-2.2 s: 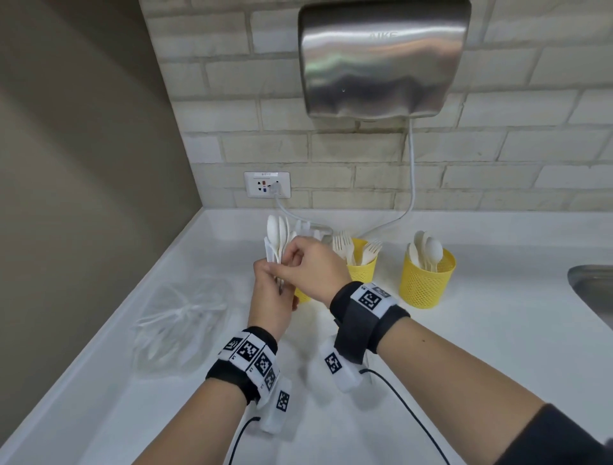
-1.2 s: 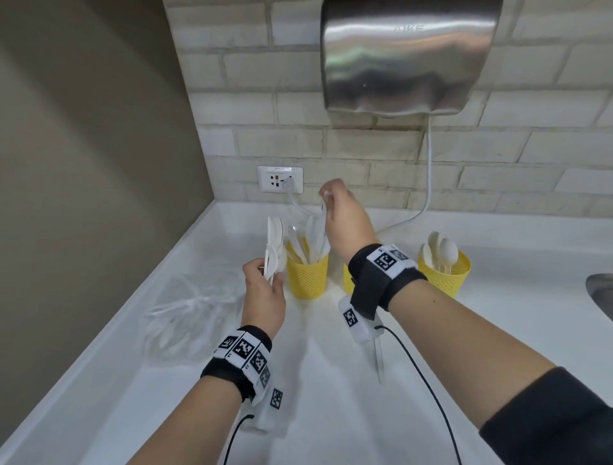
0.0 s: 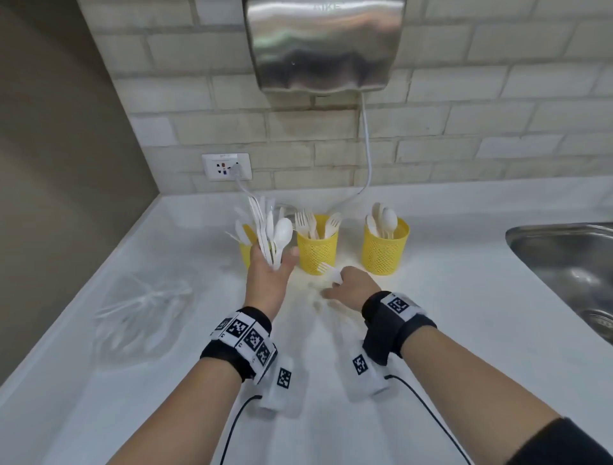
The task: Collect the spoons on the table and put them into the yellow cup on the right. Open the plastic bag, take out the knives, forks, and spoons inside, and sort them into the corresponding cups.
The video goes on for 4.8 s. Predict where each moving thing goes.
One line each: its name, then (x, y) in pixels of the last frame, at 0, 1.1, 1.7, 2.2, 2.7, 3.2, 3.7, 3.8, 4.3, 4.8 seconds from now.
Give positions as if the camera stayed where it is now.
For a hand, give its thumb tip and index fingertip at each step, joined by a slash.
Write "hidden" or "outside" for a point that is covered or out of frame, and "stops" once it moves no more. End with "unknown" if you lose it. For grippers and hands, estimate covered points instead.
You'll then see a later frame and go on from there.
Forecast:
bunch of white plastic cutlery, mostly spoons: (272, 240) (263, 234) (267, 229) (322, 218) (424, 181) (406, 200) (397, 218) (395, 213) hidden hidden
white plastic fork: (329, 273) (338, 183) (320, 212) hidden hidden hidden hidden hidden hidden hidden
left hand: (293, 247)/(277, 238) (281, 248)/(275, 247) (286, 242)/(284, 245) (337, 217)/(330, 224) (384, 226)/(388, 228) (395, 240)/(386, 241) (386, 238)/(384, 234) (372, 234)/(373, 231) (163, 306)/(158, 296) (143, 318)/(143, 309)
right hand: (321, 292)/(337, 288) (329, 201)/(328, 192) (311, 204)/(321, 193) (330, 260)/(323, 258) (411, 201)/(417, 206) (400, 218)/(403, 223) (410, 224)/(412, 206) (404, 218)/(400, 204) (218, 291)/(204, 291) (176, 310)/(149, 290)

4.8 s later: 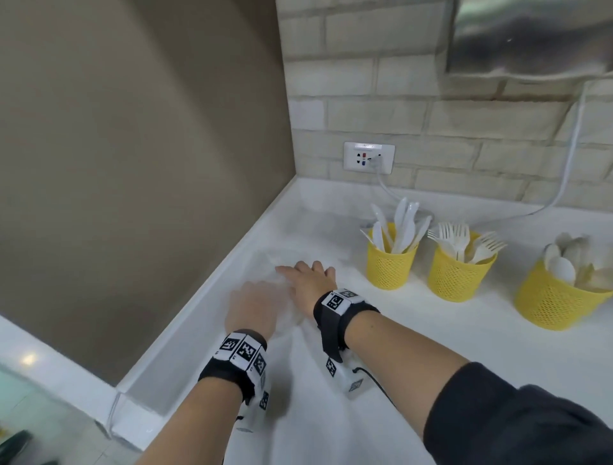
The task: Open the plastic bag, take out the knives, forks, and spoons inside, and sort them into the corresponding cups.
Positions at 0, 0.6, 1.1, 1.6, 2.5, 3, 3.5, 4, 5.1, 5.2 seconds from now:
clear plastic bag: (263, 288) (382, 369) (467, 395) (480, 395) (483, 386) (554, 402) (582, 431) (574, 444) (579, 448) (591, 445)
left hand: (270, 293)/(269, 283) (386, 325)/(377, 328) (476, 358)/(479, 361) (454, 332)/(453, 337) (421, 342)/(427, 343) (507, 332)/(515, 330) (532, 341)/(532, 354) (550, 384)/(550, 395) (551, 422)/(518, 406) (547, 397)/(524, 390)
right hand: (297, 292)/(277, 267) (390, 329)/(400, 325) (484, 367)/(476, 360) (514, 379)/(545, 394) (549, 367)/(558, 354) (598, 327)/(606, 323) outside (598, 400)/(568, 365) outside/(603, 386) outside

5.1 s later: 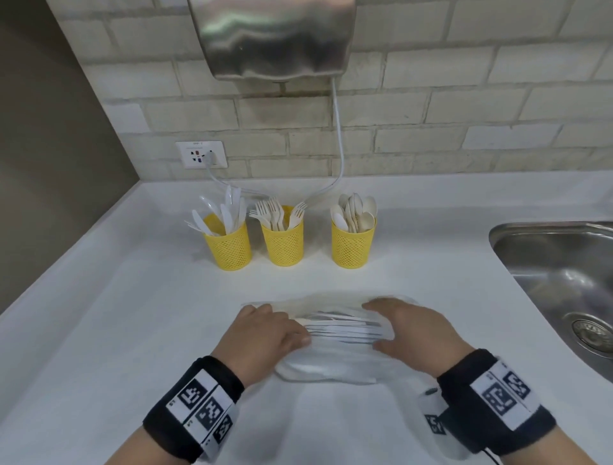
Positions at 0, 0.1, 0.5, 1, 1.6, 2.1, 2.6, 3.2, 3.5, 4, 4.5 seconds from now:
clear plastic bag: (337, 343) (340, 337) (338, 347) (340, 334) (351, 314) (340, 321) (368, 317) (370, 320) (372, 329) (409, 291) (409, 291)
bunch of mixed white plastic cutlery: hidden hidden hidden hidden hidden (323, 320) (363, 293) (380, 271) (384, 241) (322, 227) (232, 237)
left hand: (312, 331)/(309, 329) (307, 313)/(309, 316) (304, 367)/(301, 309) (298, 390)/(295, 360) (309, 348)/(305, 342) (292, 349)/(281, 341) (318, 316)/(319, 311) (334, 333)/(327, 325) (349, 333)/(344, 325) (301, 295)/(300, 271) (255, 276)/(263, 260)
right hand: (370, 334)/(356, 297) (370, 343)/(358, 283) (385, 363)/(360, 313) (339, 386)/(324, 329) (334, 352)/(337, 313) (345, 337)/(341, 313) (369, 318)/(376, 310) (380, 309)/(382, 292) (363, 255)/(363, 264) (299, 235)/(304, 249) (205, 257)/(216, 254)

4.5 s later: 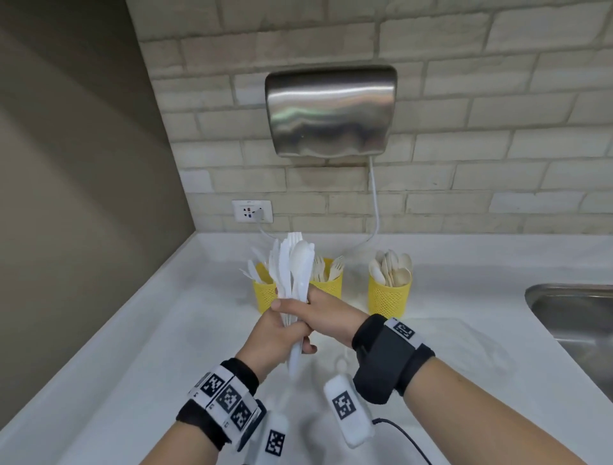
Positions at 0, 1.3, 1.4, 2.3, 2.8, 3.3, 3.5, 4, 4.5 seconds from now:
bunch of mixed white plastic cutlery: (292, 286) (217, 268) (222, 271) (230, 273) (222, 270) (232, 275) (238, 282) (240, 296) (228, 291)
few white plastic knives: hidden (272, 238) (269, 251) hidden hidden hidden hidden hidden hidden
white plastic knife: hidden hidden hidden (240, 272) (254, 272) (270, 261) hidden hidden hidden
white plastic knife: hidden hidden hidden hidden hidden hidden hidden (247, 269) (263, 218)
left hand: (311, 322)/(317, 307) (236, 288)/(232, 292) (239, 291)/(235, 294) (253, 290)/(243, 281) (236, 280)/(240, 284) (240, 292)/(237, 279) (239, 298)/(241, 284) (244, 305)/(246, 289) (226, 311)/(232, 290)
right hand: (272, 302)/(276, 299) (269, 234)/(272, 241) (265, 250)/(272, 254) (236, 272)/(240, 269) (264, 253)/(254, 246) (277, 268)/(273, 269) (261, 240)/(255, 222) (244, 276)/(240, 277) (279, 196)/(273, 198)

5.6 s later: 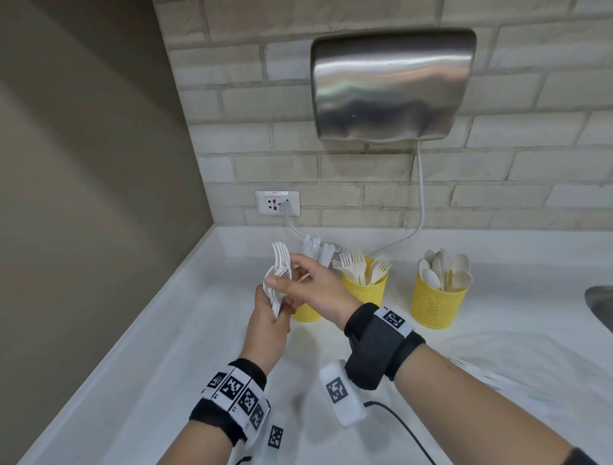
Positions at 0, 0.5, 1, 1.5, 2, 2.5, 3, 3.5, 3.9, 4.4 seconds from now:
bunch of mixed white plastic cutlery: (278, 278) (291, 280) (307, 286) (315, 287) (324, 255) (336, 252) (331, 253) (341, 252) (418, 240) (448, 270)
bunch of white plastic forks: hidden hidden hidden hidden (394, 234) (375, 241) (371, 252) (367, 263) hidden hidden
left hand: (286, 300)/(283, 284) (301, 306)/(284, 285) (314, 318)/(289, 271) (335, 329)/(301, 278) (355, 279)/(319, 246) (355, 273)/(338, 267) (356, 276)/(341, 270) (356, 274)/(341, 267) (407, 276)/(404, 271) (441, 292)/(438, 285)
right hand: (269, 279)/(274, 266) (278, 298)/(285, 276) (293, 295)/(291, 293) (298, 299)/(294, 290) (384, 221)/(392, 226) (361, 245)/(369, 244) (359, 256)/(371, 245) (374, 242)/(370, 247) (428, 223)/(413, 224) (462, 262)/(450, 267)

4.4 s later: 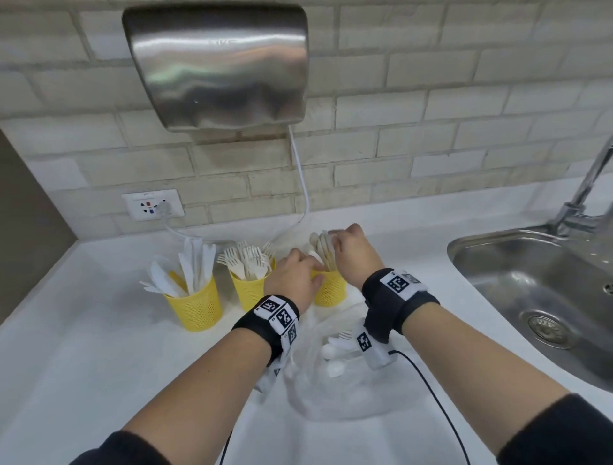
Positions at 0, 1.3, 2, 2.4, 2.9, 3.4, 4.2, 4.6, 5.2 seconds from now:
clear plastic bag: (347, 369) (375, 372) (376, 367) (387, 360) (389, 357) (382, 360) (391, 319) stops
bunch of white plastic spoons and knives: (343, 353) (348, 367) (358, 355) (372, 330) (380, 315) (386, 258) (263, 291) (208, 314) (174, 304)
left hand: (322, 273)/(322, 267) (336, 410)/(321, 353) (328, 379)/(314, 360) (323, 357)/(327, 353) (315, 344)/(333, 349) (337, 365)/(344, 349) (284, 324)/(269, 293) (227, 328)/(229, 324) (180, 314)/(197, 315)
right hand: (336, 241)/(329, 248) (374, 387)/(359, 339) (380, 369)/(369, 362) (379, 352)/(377, 339) (388, 343)/(399, 335) (367, 242)/(364, 266) (232, 290)/(251, 307) (210, 286)/(218, 288) (194, 285)/(192, 293)

